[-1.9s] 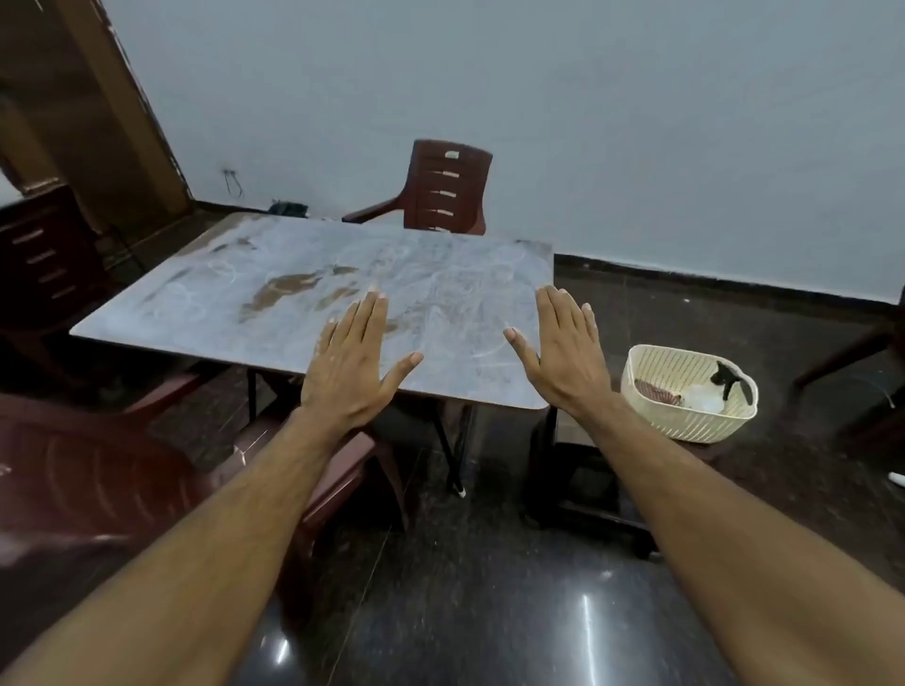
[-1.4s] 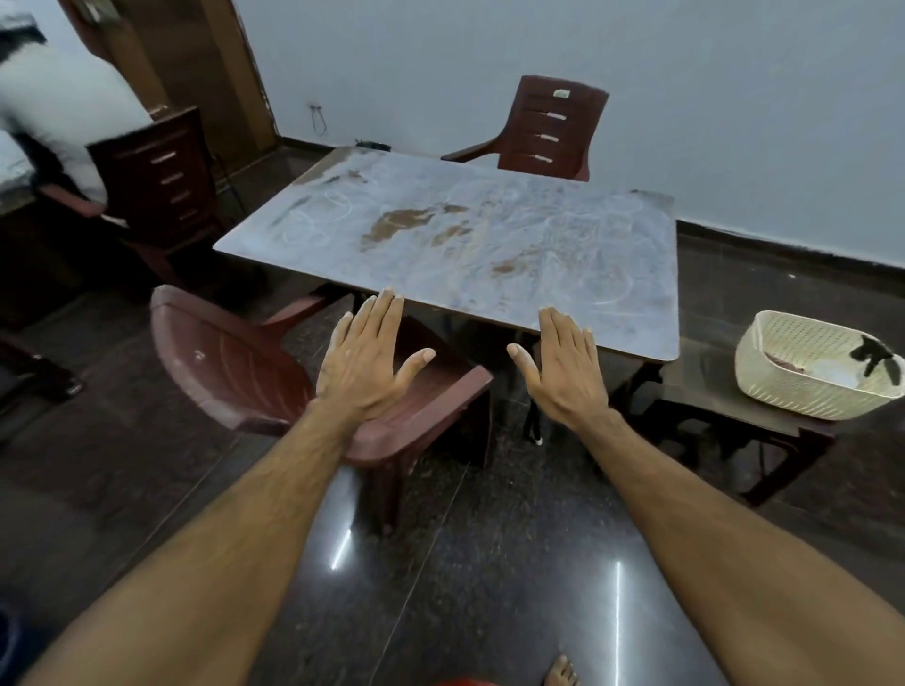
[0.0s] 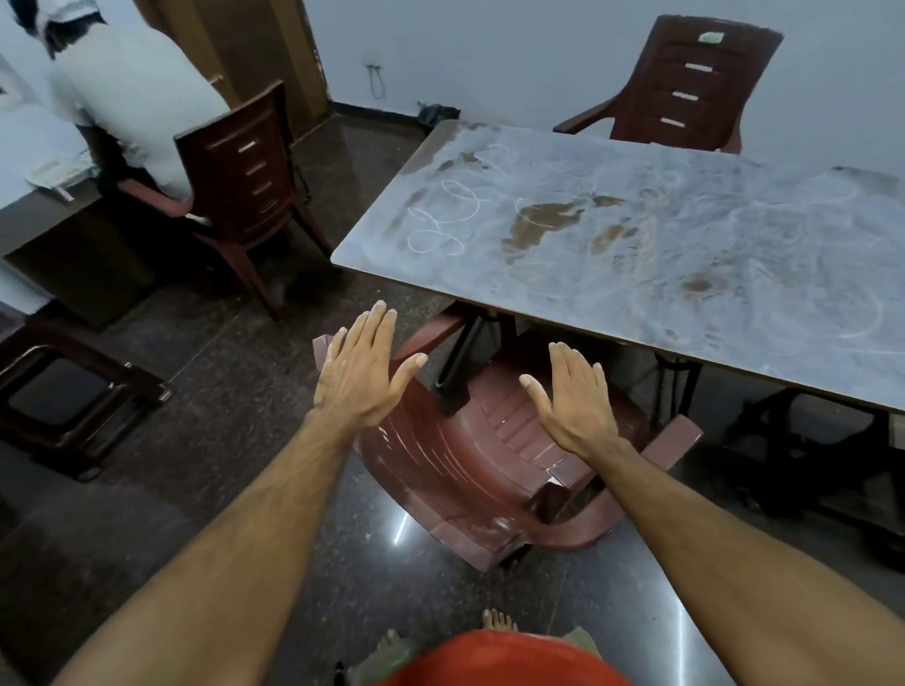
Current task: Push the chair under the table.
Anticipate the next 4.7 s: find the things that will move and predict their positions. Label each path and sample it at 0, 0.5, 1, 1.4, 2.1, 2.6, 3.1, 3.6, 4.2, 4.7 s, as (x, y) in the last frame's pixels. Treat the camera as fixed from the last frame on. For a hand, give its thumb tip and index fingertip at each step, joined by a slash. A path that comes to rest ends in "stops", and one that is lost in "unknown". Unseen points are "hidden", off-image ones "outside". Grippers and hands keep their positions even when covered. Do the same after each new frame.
maroon plastic armchair: (481, 446) (481, 446) (475, 442) (475, 439) (487, 445) (532, 439) (553, 433) stops
left hand: (421, 352)/(389, 311) (383, 346)/(368, 337) (376, 360)/(357, 361) (363, 362)/(361, 373) unknown
right hand: (528, 376)/(553, 349) (512, 417)/(550, 416) (516, 506)/(521, 542) (496, 523)/(487, 525) (514, 527)/(512, 528) (630, 505)/(622, 504) (673, 484)/(663, 485) (666, 492)/(659, 492) stops

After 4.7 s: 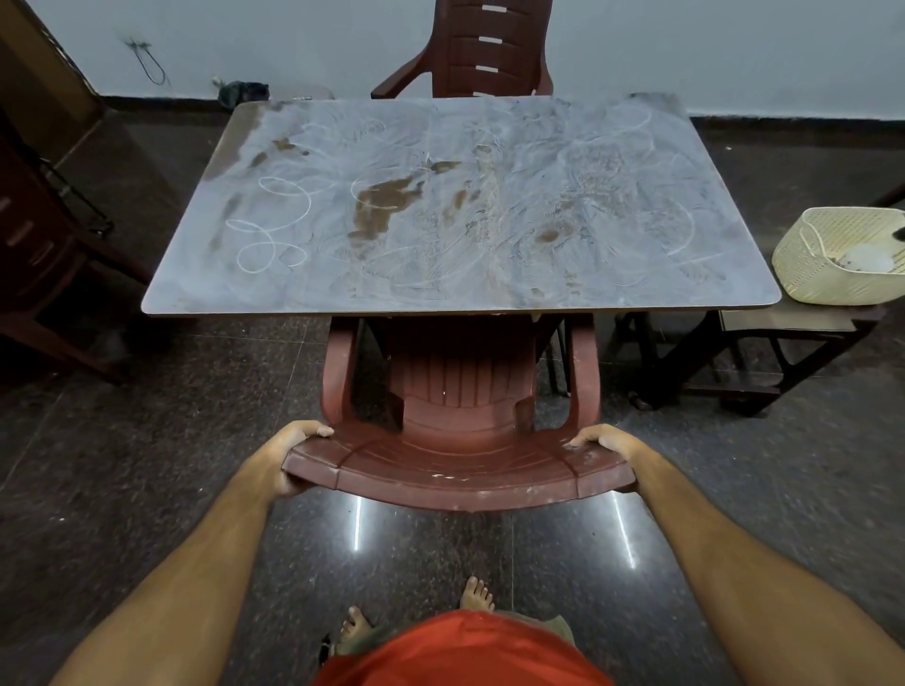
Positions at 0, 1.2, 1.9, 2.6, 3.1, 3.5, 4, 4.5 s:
maroon plastic armchair: (460, 420) (404, 401) stops
left hand: (332, 439)/(341, 445) (58, 381)/(10, 330) outside (1, 177)/outside (9, 138)/(6, 97) (64, 86)/(72, 53) (125, 41)/(136, 9) (155, 6)/outside
right hand: (574, 455)/(567, 456) (171, 339)/(212, 286) (107, 255)/(147, 216) (86, 183)/(133, 157) (67, 142)/(126, 126) (130, 104)/(175, 90) (163, 60)/(213, 55) (181, 21)/(225, 24)

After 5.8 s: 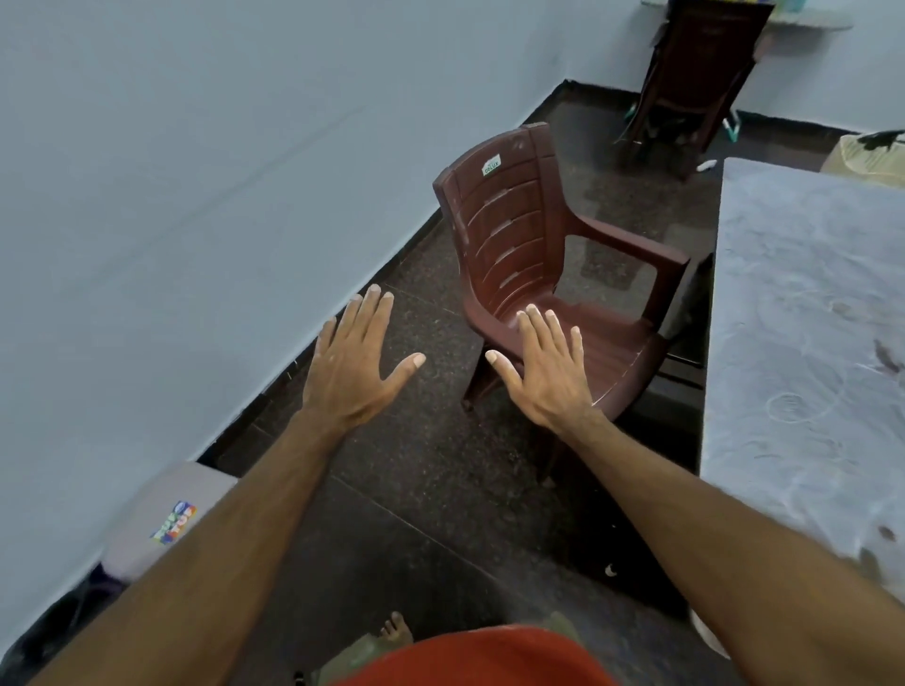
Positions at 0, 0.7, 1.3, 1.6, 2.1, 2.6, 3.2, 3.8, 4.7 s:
left hand: (420, 352)/(384, 294) (368, 235)/(362, 195) (399, 161)/(401, 132) (412, 141)/(422, 112) (432, 122)/(453, 105) (478, 108)/(502, 95) (514, 121)/(548, 118) (526, 140)/(559, 145) (543, 178)/(549, 179)
right hand: (494, 351)/(526, 312) (432, 253)/(472, 238) (447, 189)/(483, 186) (453, 173)/(490, 179) (467, 164)/(503, 177) (497, 157)/(529, 176) (512, 171)/(537, 195) (498, 188)/(506, 220) (479, 245)/(466, 256)

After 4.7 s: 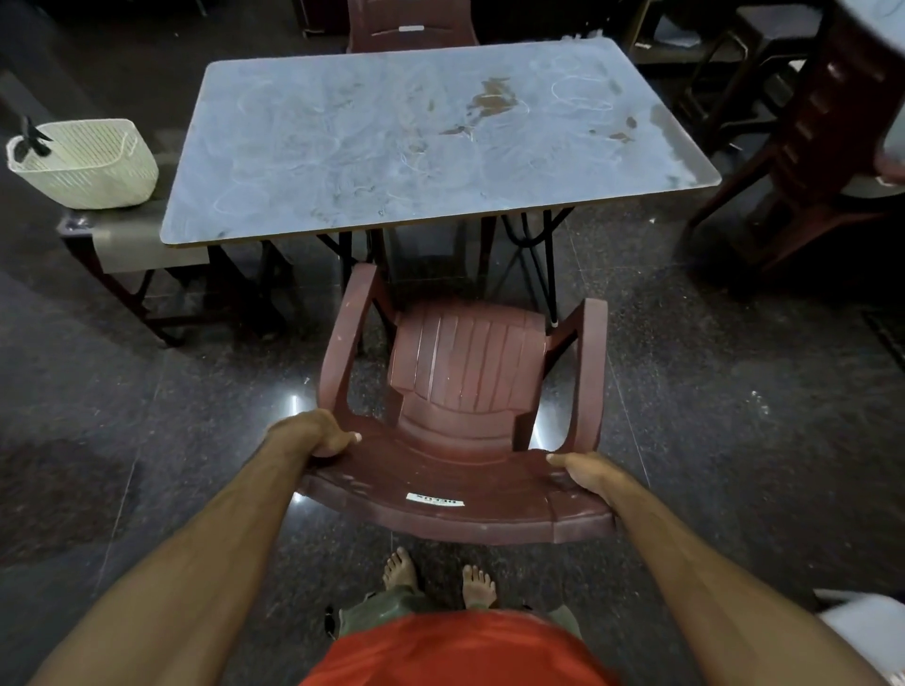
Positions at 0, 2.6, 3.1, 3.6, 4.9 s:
maroon plastic armchair with sticker: (455, 421) (469, 354) (463, 350) stops
right hand: (544, 457)/(554, 477) (586, 320)/(586, 320) (578, 314)/(576, 320) (586, 298)/(583, 299) (587, 296)/(602, 297)

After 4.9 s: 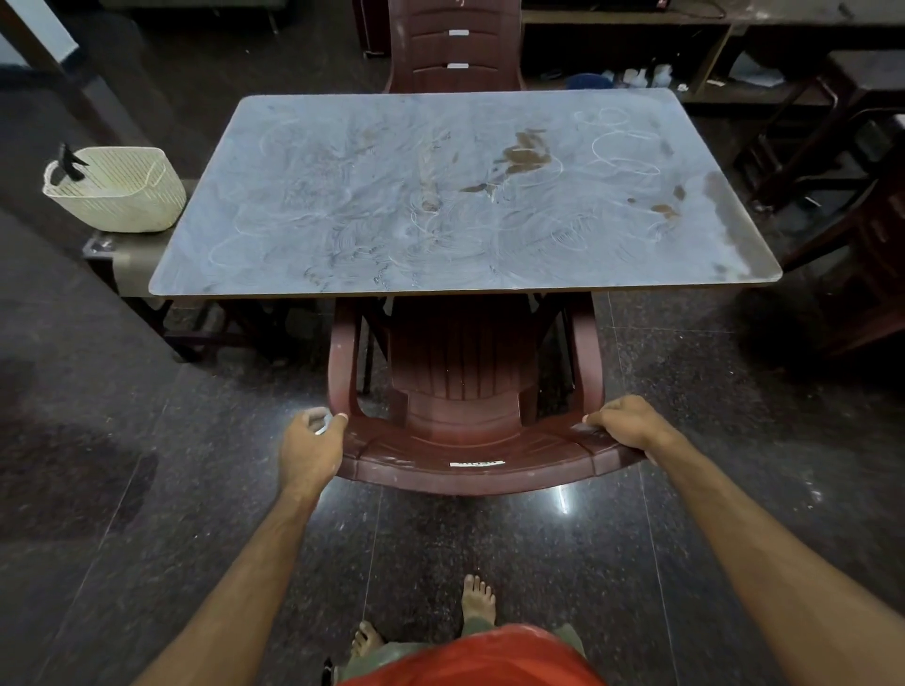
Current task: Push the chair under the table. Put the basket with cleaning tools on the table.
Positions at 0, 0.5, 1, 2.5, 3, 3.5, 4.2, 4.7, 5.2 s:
maroon plastic armchair with sticker: (464, 410) (467, 411) (443, 405) stops
left hand: (342, 414)/(330, 413) (337, 410)/(334, 411) (370, 399)/(346, 390) outside outside outside outside outside (36, 167)/(43, 170)
right hand: (586, 424)/(602, 435) (586, 422)/(598, 436) (539, 393)/(559, 386) (43, 318)/(96, 287) (27, 246)/(73, 232) (18, 207)/(61, 197) (3, 165)/(43, 164) (78, 143)/(111, 151) (151, 164)/(162, 171)

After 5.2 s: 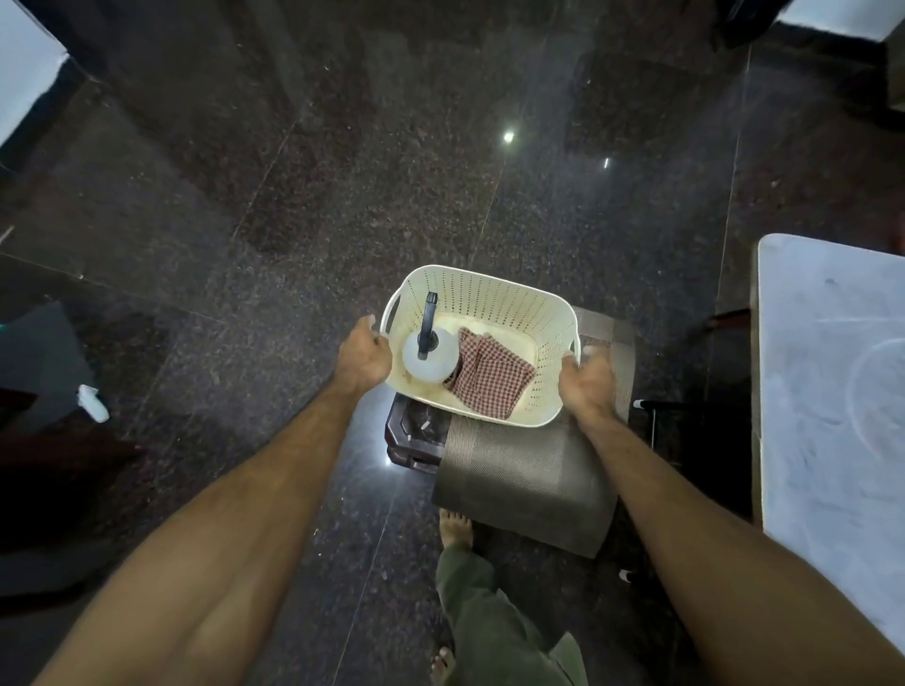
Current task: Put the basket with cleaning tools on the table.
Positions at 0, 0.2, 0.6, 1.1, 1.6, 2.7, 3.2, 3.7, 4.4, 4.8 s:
cream plastic basket with cleaning tools: (481, 347) (480, 346) (487, 356) (530, 463) (738, 666) outside outside outside outside outside
left hand: (379, 333)/(371, 318) (382, 334)/(389, 330) (379, 322)/(388, 342) (376, 417)/(391, 453) (595, 580)/(603, 611) outside outside outside outside outside
right hand: (567, 350)/(574, 358) (571, 355)/(562, 363) (601, 341)/(584, 358) (720, 456)/(689, 493) outside outside outside outside outside outside

